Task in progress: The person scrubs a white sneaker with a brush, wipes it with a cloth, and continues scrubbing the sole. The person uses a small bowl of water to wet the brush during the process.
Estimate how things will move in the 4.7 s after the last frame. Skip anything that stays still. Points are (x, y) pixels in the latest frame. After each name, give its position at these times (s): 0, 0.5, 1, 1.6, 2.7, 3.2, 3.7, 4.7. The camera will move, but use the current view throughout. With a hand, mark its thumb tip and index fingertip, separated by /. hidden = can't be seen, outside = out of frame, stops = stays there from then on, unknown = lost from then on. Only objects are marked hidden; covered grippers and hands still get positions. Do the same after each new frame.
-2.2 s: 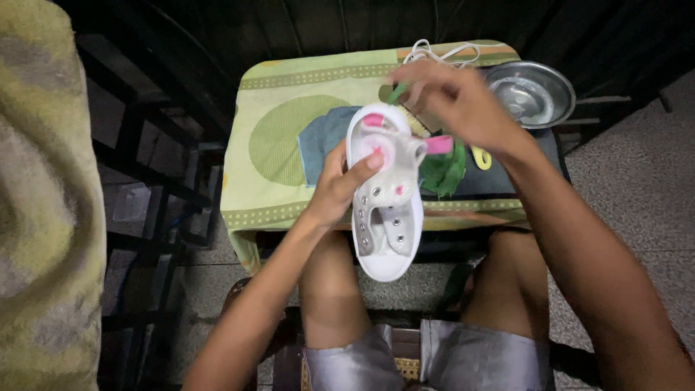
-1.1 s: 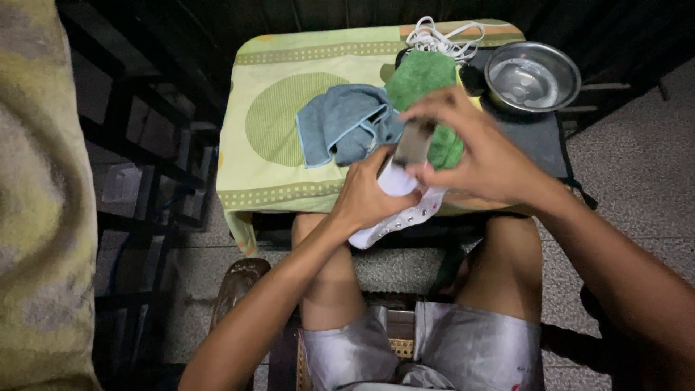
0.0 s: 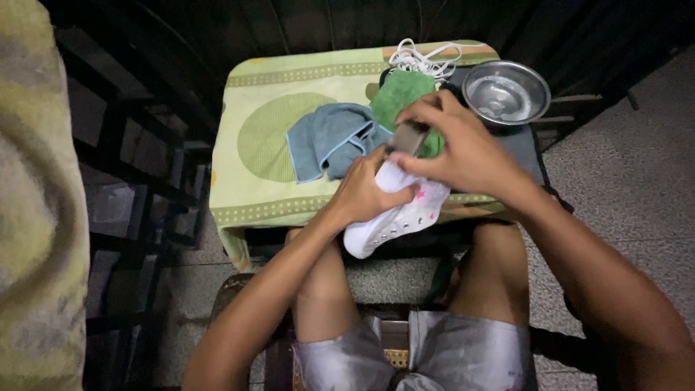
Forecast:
white high-top sneaker: (397, 206) (395, 210) (398, 213) (393, 220) (391, 219) (393, 211) stops
wooden scrub brush: (406, 140) (405, 148) (410, 142) (400, 164) (398, 167) (409, 146) (415, 141) (415, 139)
left hand: (418, 193)/(398, 164) (415, 200)/(397, 166) (419, 202)/(397, 173) (418, 208)/(396, 168) (412, 199)/(397, 168) (408, 203)/(389, 176) (407, 198)/(390, 171) (403, 195)/(389, 174)
right hand: (397, 164)/(395, 120) (397, 169)/(396, 129) (393, 169)/(393, 132) (387, 193)/(383, 151) (387, 190)/(387, 146) (394, 171)/(401, 133) (398, 160)/(410, 128) (399, 160)/(414, 124)

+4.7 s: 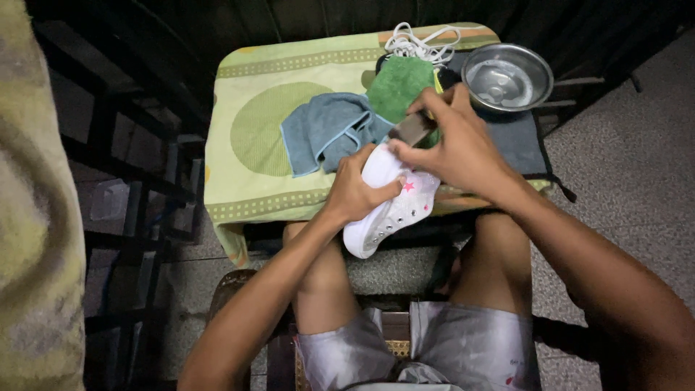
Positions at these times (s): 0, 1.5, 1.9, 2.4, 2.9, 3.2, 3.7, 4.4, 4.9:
white high-top sneaker: (391, 200) (393, 216) (395, 205) (392, 203) (389, 204) (389, 204) (393, 202) (395, 201) (363, 231)
wooden scrub brush: (412, 129) (387, 160) (413, 130) (414, 131) (402, 132) (402, 134) (421, 92) (414, 112) (414, 112)
blue cloth: (330, 133) (330, 133) (330, 133) (330, 133) (330, 133) (330, 133) (330, 133) (339, 116) (380, 181)
left hand: (400, 187)/(385, 165) (416, 202)/(400, 175) (416, 198)/(391, 162) (410, 192)/(390, 163) (405, 188)/(387, 165) (408, 189)/(389, 163) (408, 194)/(389, 163) (417, 204)/(395, 162) (407, 187)/(393, 150)
right hand: (395, 151)/(411, 113) (385, 188)/(375, 147) (396, 153)/(401, 124) (402, 139)/(400, 126) (385, 163)/(396, 122) (388, 158)/(402, 117) (446, 73)/(434, 73) (355, 85)/(344, 84) (383, 168)/(370, 145)

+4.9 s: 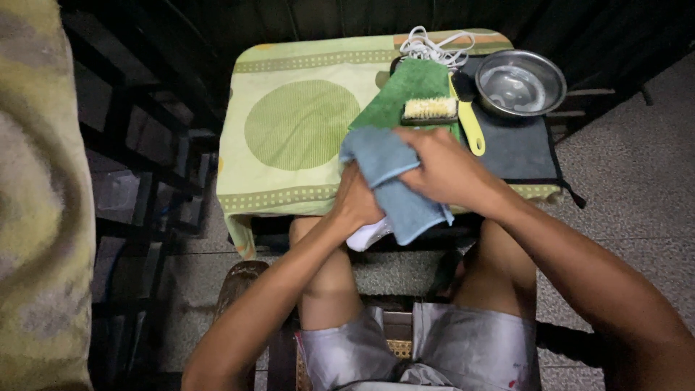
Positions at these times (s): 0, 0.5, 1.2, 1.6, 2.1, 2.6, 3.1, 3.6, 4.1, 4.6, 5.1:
white high-top sneaker: (371, 230) (373, 231) (386, 224) (394, 210) (398, 201) (333, 121) (387, 163) (375, 131) (357, 107) (385, 112) (377, 139)
wooden scrub brush: (430, 111) (430, 111) (430, 111) (430, 111) (430, 111) (430, 111) (430, 111) (430, 111) (449, 86) (443, 97) (423, 120)
blue cloth: (393, 179) (387, 177) (381, 159) (387, 148) (392, 122) (330, 116) stops
left hand: (416, 188)/(404, 152) (407, 194)/(392, 156) (419, 196)/(398, 162) (412, 192)/(387, 181) (403, 194)/(408, 165) (284, 102)/(289, 96) (284, 106)/(373, 118) (343, 152)/(359, 132) (322, 131)/(338, 120) (353, 138)/(369, 126) (343, 126)/(373, 116)
right hand: (395, 168)/(382, 146) (385, 177)/(380, 151) (382, 159)/(394, 144) (386, 168)/(392, 139) (390, 123)/(392, 109) (387, 143)/(376, 108) (431, 145)/(414, 143) (436, 97)/(429, 80) (444, 95)/(458, 60) (452, 71)/(449, 59) (421, 98)/(415, 94)

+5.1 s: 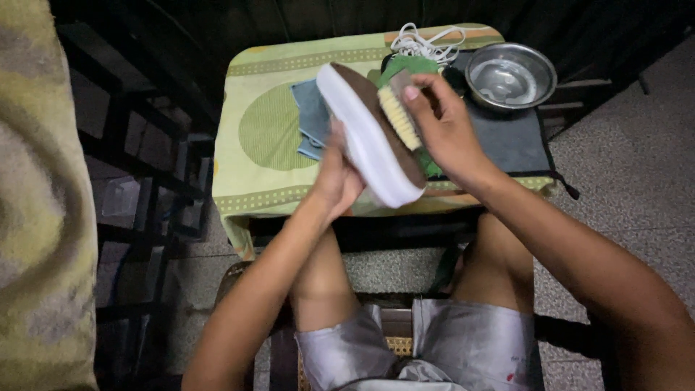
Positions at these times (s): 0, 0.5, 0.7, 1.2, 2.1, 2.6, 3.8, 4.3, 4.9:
white high-top sneaker: (369, 135) (367, 143) (372, 151) (359, 155) (372, 176) (369, 172) (367, 177) stops
wooden scrub brush: (402, 112) (495, 64) (496, 64) (469, 82) (371, 147) (370, 150) (371, 168) (377, 141) (373, 149)
left hand: (334, 123)/(365, 112) (345, 124)/(350, 111) (351, 133)/(352, 117) (342, 126)/(362, 121) (359, 125)/(393, 126) (361, 116)/(389, 121) (368, 118)/(389, 128) (373, 111)/(381, 117) (368, 117)/(385, 128)
right hand: (408, 91)/(403, 88) (488, 71)/(504, 61) (488, 72)/(504, 54) outside (397, 166)/(369, 151) (382, 179)/(376, 121) (373, 220)/(371, 164) (377, 189)/(386, 129) (375, 193)/(377, 137)

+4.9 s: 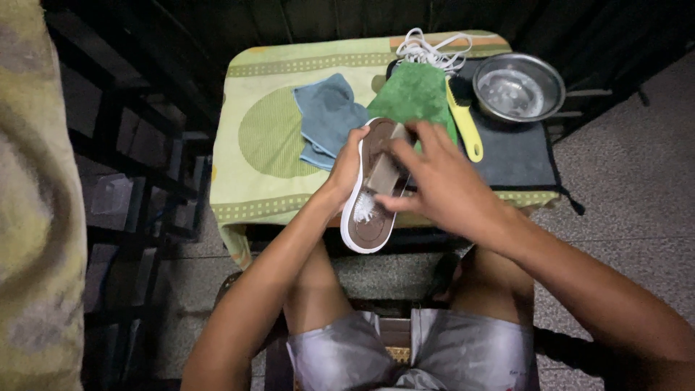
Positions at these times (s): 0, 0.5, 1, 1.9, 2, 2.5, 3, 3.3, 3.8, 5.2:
wooden scrub brush: (388, 166) (367, 200) (364, 227) (392, 188) (379, 226) (399, 207) (385, 230) (376, 235) (364, 214) (379, 167)
left hand: (376, 124)/(392, 134) (383, 119)/(386, 135) (382, 121)/(388, 142) (385, 122)/(392, 138) (385, 120)/(391, 137) (385, 121)/(394, 137) (372, 124)/(396, 141) (372, 125)/(392, 143) (371, 122)/(393, 138) (379, 118)/(411, 141)
right hand: (382, 204)/(386, 146) (362, 241)/(361, 179) (364, 273)/(352, 216) (389, 224)/(394, 166) (385, 268)/(378, 208) (396, 250)/(401, 190) (386, 270)/(379, 206) (378, 272)/(377, 218) (364, 254)/(356, 197) (373, 205)/(385, 155)

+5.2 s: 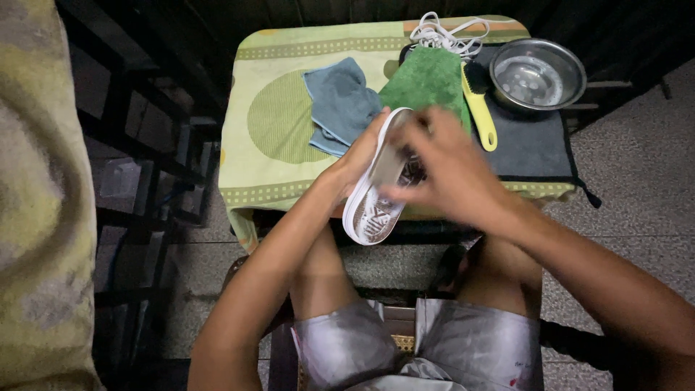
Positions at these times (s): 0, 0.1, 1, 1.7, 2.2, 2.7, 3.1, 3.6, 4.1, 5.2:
wooden scrub brush: (390, 155) (395, 143) (386, 176) (409, 124) (397, 145) (413, 126) (428, 103) (418, 128) (406, 176) (390, 233)
left hand: (390, 106)/(422, 131) (389, 107)/(413, 135) (389, 115)/(409, 138) (391, 117)/(406, 141) (397, 112)/(418, 130) (411, 112)/(422, 137) (399, 116)/(408, 136) (405, 118)/(420, 145) (392, 122)/(404, 144) (390, 119)/(403, 137)
right hand: (383, 194)/(397, 144) (386, 180)/(396, 122) (384, 214)/(376, 158) (398, 159)/(410, 102) (392, 177)/(392, 122) (401, 153)/(407, 103) (416, 125)/(432, 86) (407, 156)/(419, 109) (401, 217)/(402, 159) (395, 272)/(385, 204)

